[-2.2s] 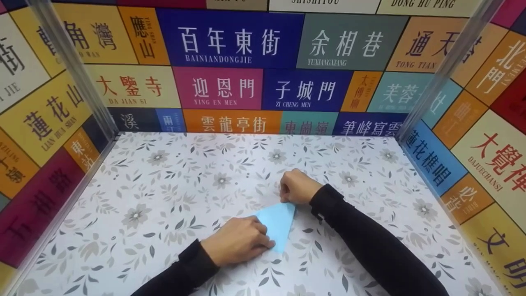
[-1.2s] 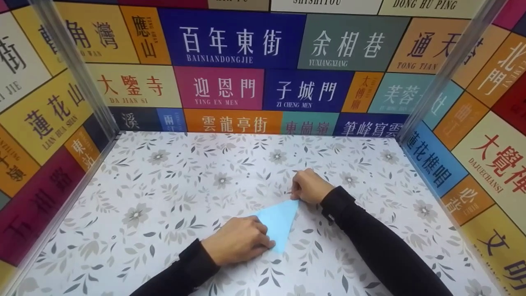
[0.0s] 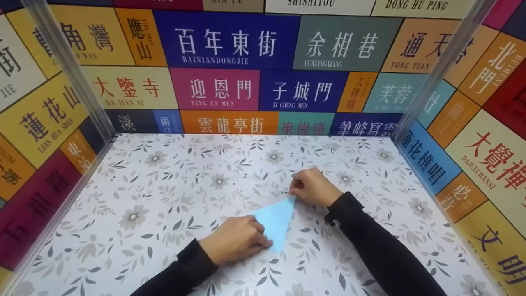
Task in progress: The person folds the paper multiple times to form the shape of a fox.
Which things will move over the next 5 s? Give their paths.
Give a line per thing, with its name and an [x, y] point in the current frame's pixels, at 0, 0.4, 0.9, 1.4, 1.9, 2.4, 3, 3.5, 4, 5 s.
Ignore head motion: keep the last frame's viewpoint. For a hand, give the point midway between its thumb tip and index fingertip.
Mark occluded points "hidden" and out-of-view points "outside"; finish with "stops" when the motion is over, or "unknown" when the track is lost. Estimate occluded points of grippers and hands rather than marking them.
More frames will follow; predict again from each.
left hand: [273, 243] [274, 243] [273, 243] [273, 243] [273, 243] [270, 237] [261, 210] [266, 207] [264, 207] [259, 209]
right hand: [296, 188] [286, 198] [282, 209] [280, 214] [281, 217] [281, 218] stops

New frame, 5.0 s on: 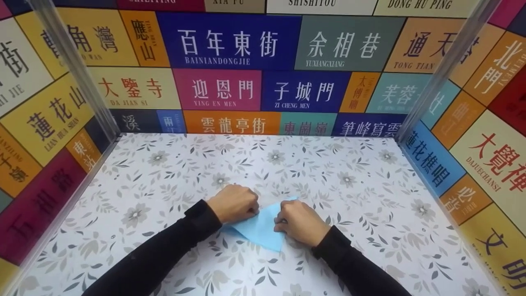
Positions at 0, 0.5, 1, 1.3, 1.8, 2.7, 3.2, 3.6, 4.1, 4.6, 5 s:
left hand: [259, 209] [257, 211] [253, 212] [248, 213] [248, 213] [244, 215] [243, 216] [241, 217] [240, 218] [235, 220] [231, 221]

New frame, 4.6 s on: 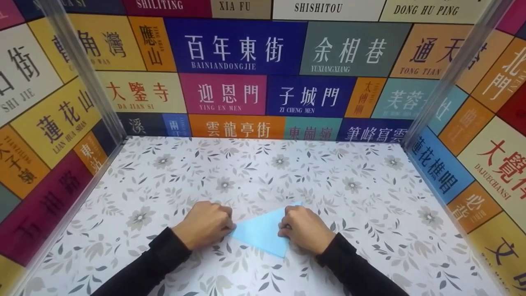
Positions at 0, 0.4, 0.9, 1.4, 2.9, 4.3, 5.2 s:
light blue folded paper: [265, 231] [265, 231] [266, 230] [265, 231] [268, 231] [267, 230] [272, 219]
left hand: [239, 224] [235, 226] [227, 227] [225, 230] [261, 215] [262, 213] [271, 201]
right hand: [284, 227] [284, 226] [284, 226] [284, 227] [284, 226] [283, 222] [286, 197]

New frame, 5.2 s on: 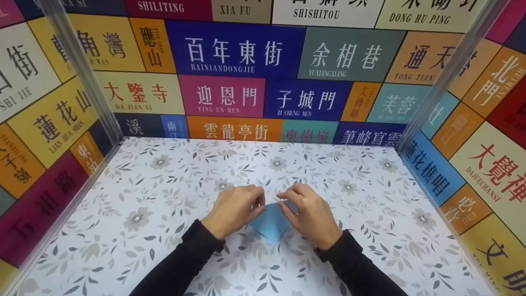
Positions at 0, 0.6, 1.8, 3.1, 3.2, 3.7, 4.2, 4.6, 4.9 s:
light blue folded paper: [270, 220] [270, 204] [272, 208] [269, 208] [269, 207] [267, 202] [260, 193] [255, 187] [260, 188]
left hand: [269, 202] [271, 195] [276, 195] [273, 195] [273, 194] [268, 190] [258, 182] [251, 177] [256, 180]
right hand: [284, 198] [282, 197] [283, 195] [284, 196] [284, 196] [290, 190] [308, 179] [322, 172] [314, 173]

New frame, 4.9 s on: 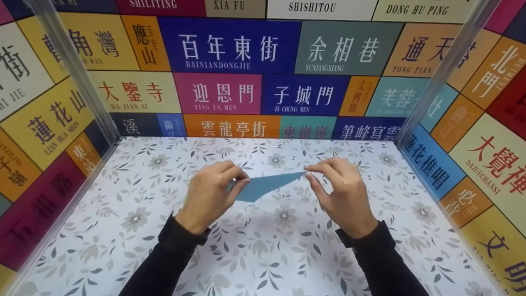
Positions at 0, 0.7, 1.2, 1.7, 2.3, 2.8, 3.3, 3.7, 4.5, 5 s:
light blue folded paper: [257, 186] [269, 200] [270, 203] [270, 205] [272, 208] [272, 207] [273, 208] [278, 198] [289, 188] [289, 189]
left hand: [253, 177] [268, 189] [272, 191] [273, 193] [275, 196] [275, 195] [275, 195] [266, 188] [252, 179] [249, 176]
right hand: [312, 169] [286, 186] [283, 190] [283, 192] [284, 194] [283, 195] [285, 194] [294, 187] [310, 176] [311, 176]

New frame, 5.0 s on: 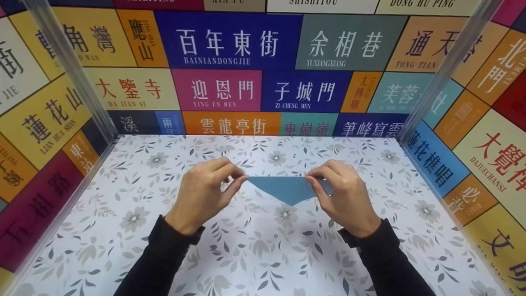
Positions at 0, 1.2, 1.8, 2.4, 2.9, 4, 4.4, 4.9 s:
light blue folded paper: [290, 188] [295, 184] [285, 195] [282, 198] [275, 195] [271, 210] [269, 215] [268, 221]
left hand: [249, 175] [243, 168] [255, 179] [257, 183] [249, 178] [242, 190] [240, 197] [241, 202]
right hand: [313, 175] [319, 171] [305, 182] [302, 184] [309, 178] [306, 187] [306, 193] [304, 198]

